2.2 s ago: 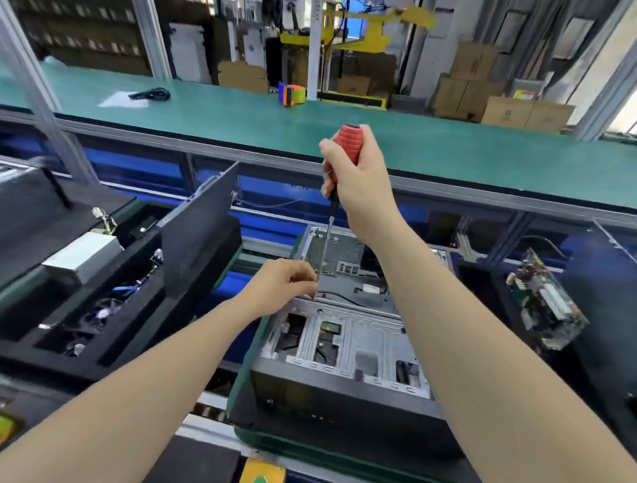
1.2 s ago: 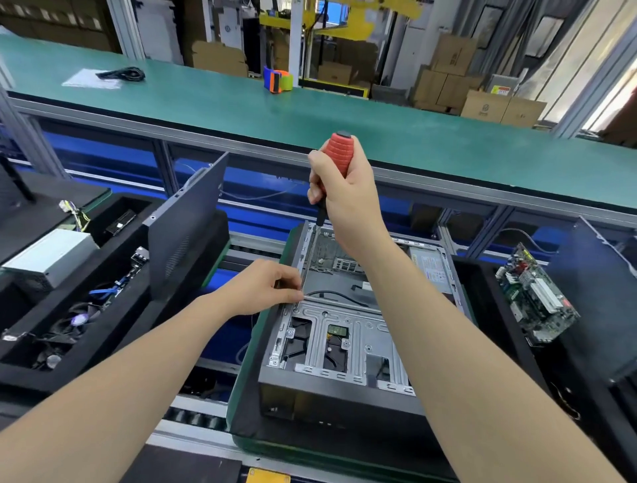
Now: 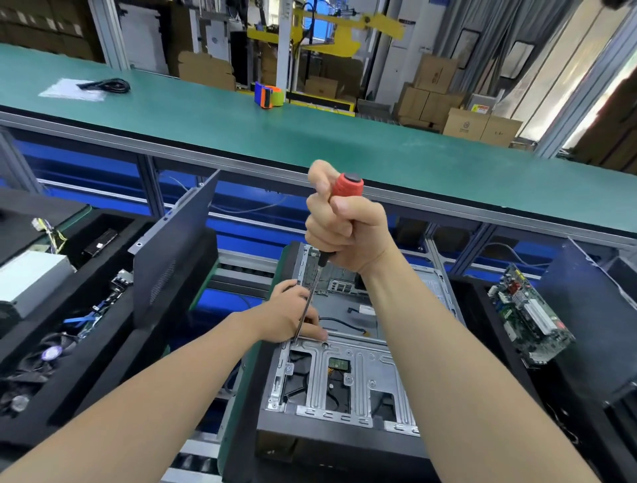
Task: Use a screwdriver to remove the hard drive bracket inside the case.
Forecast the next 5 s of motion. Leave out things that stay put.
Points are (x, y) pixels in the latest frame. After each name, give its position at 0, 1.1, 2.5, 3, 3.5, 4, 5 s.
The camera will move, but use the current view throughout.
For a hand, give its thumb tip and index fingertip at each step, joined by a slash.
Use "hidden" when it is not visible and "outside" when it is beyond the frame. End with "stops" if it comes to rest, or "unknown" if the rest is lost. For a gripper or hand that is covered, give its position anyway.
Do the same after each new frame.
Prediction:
red-handled screwdriver: (330, 237) (324, 240) (317, 223) (306, 224) (307, 212) (302, 225) (303, 224)
left hand: (329, 332)/(317, 333) (333, 331)/(307, 334) (313, 325)/(298, 327) (329, 333)/(309, 332) stops
right hand: (307, 200)/(314, 198) (303, 199)/(303, 206) (308, 163)/(310, 178) (275, 179)/(298, 194) (292, 164)/(298, 180) (265, 183)/(302, 201) (268, 183)/(295, 201)

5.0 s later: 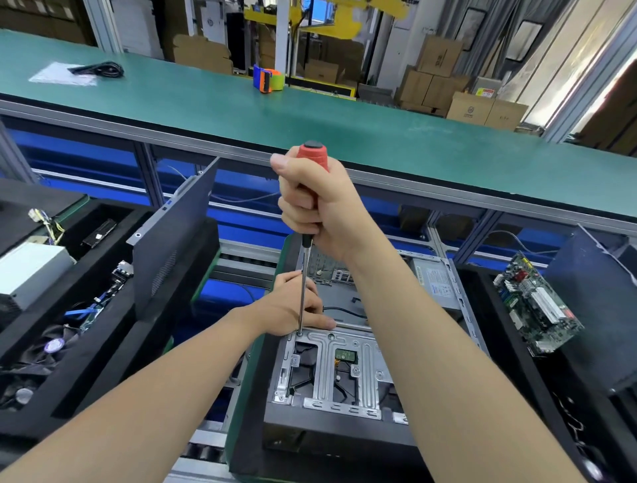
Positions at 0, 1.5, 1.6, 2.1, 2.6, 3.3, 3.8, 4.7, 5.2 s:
red-handled screwdriver: (310, 212) (319, 204) (315, 200) (328, 210) (313, 199) (325, 214) (323, 200) (330, 199) (319, 214)
right hand: (272, 169)/(301, 188) (289, 160)/(279, 162) (299, 146)/(298, 150) (305, 143)/(324, 174) (297, 141)/(300, 161) (292, 181)/(296, 175) (317, 161)/(308, 163) (311, 159)/(313, 173) (284, 188)/(299, 193)

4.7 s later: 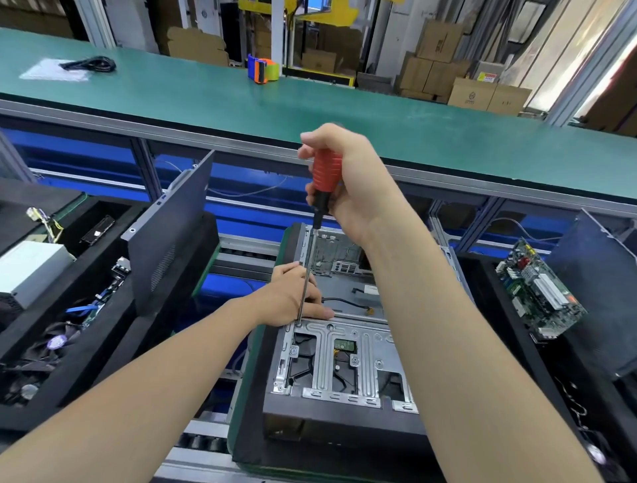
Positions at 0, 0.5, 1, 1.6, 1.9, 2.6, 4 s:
red-handled screwdriver: (323, 187) (310, 202) (305, 190) (322, 184) (339, 176) (417, 180) outside
left hand: (335, 311)/(314, 315) (335, 313)/(314, 313) (334, 312)/(314, 314) (331, 312)/(314, 320) (332, 311)/(317, 314) (358, 330)/(348, 328) (537, 444)/(536, 445)
right hand: (302, 146)/(305, 161) (273, 176)/(289, 181) (298, 145)/(300, 142) (354, 139)/(315, 133) (373, 128)/(332, 120) (463, 135)/(419, 123) outside/(627, 321)

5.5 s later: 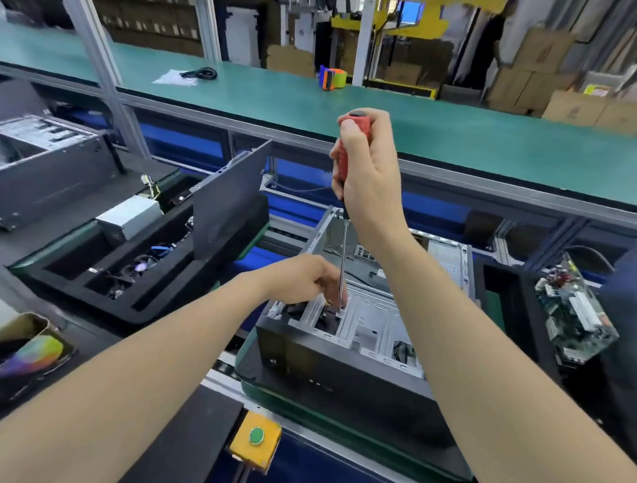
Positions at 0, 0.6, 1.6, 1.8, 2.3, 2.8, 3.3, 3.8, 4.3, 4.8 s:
red-handled screwdriver: (347, 179) (348, 188) (359, 197) (363, 199) (378, 199) (358, 191) (369, 189) (365, 194) (351, 190) (355, 186)
left hand: (313, 283)/(345, 301) (315, 284)/(344, 301) (323, 286)/(342, 302) (346, 273)/(365, 277) (372, 288)/(345, 289) (387, 295)/(340, 286) (390, 294)/(338, 283) (349, 283)/(340, 280) (389, 293)/(341, 287) (390, 295)/(342, 285)
right hand: (347, 127)/(342, 129) (349, 144)/(345, 142) (343, 141)/(353, 165) (348, 147)/(359, 168) (370, 142)/(376, 166) (329, 158)/(356, 168) (343, 150)/(358, 150) (353, 133)/(358, 151) (326, 149)/(349, 161) (342, 134)/(353, 146)

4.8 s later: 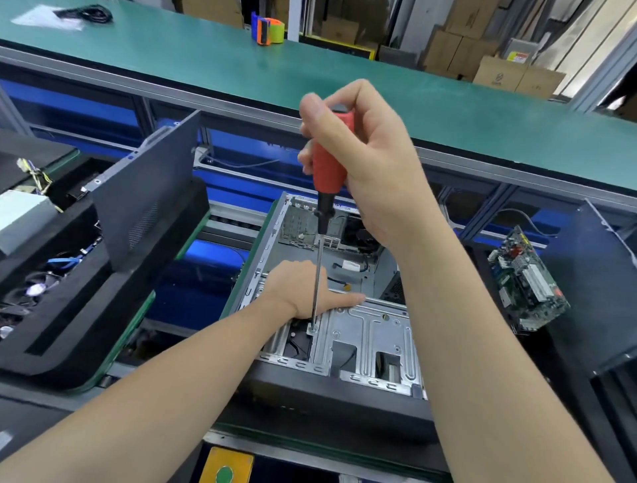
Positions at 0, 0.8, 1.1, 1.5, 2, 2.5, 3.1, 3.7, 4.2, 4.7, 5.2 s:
red-handled screwdriver: (328, 186) (362, 212) (329, 200) (355, 202) (362, 200) (351, 201) (366, 220) (360, 205) (362, 210) (348, 191) (362, 207)
left hand: (366, 301)/(308, 292) (365, 300)/(308, 294) (366, 299)/(307, 294) (327, 291)/(306, 295) (366, 299)/(307, 293) (334, 299)/(306, 296) (366, 302)/(309, 294) (340, 296)/(307, 295) (366, 300)/(308, 293) (338, 295)/(309, 295) (366, 302)/(308, 294)
right hand: (307, 111)/(322, 129) (333, 148)/(352, 160) (283, 133)/(305, 141) (347, 105)/(348, 146) (334, 140)/(361, 159) (331, 129)/(347, 160) (342, 176)/(354, 179) (338, 125)/(354, 165) (334, 155)/(346, 162) (332, 133)/(334, 146) (335, 153)/(362, 167)

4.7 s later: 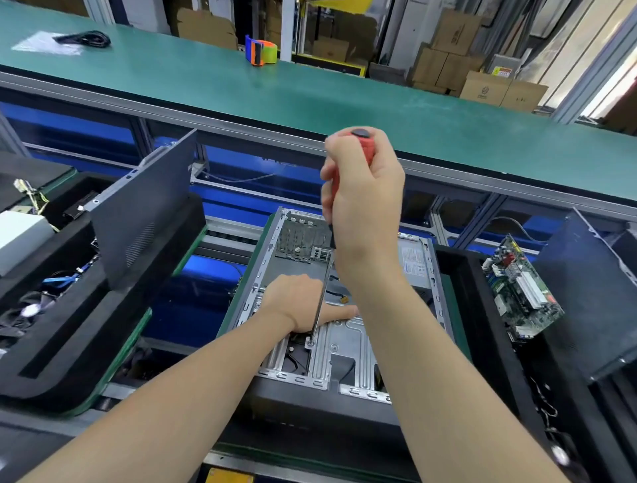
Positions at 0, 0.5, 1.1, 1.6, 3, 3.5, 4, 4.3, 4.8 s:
red-handled screwdriver: (341, 207) (355, 223) (369, 204) (376, 223) (343, 208) (343, 208) (365, 222) (355, 197) (342, 219)
left hand: (335, 307)/(307, 308) (363, 314)/(306, 307) stops
right hand: (324, 153)/(327, 165) (328, 174)/(354, 185) (351, 145)/(363, 160) (356, 165)/(381, 183) (307, 157)/(322, 165) (311, 147)/(339, 175) (347, 167)/(353, 179) (352, 140)/(346, 154) (308, 186)/(328, 191)

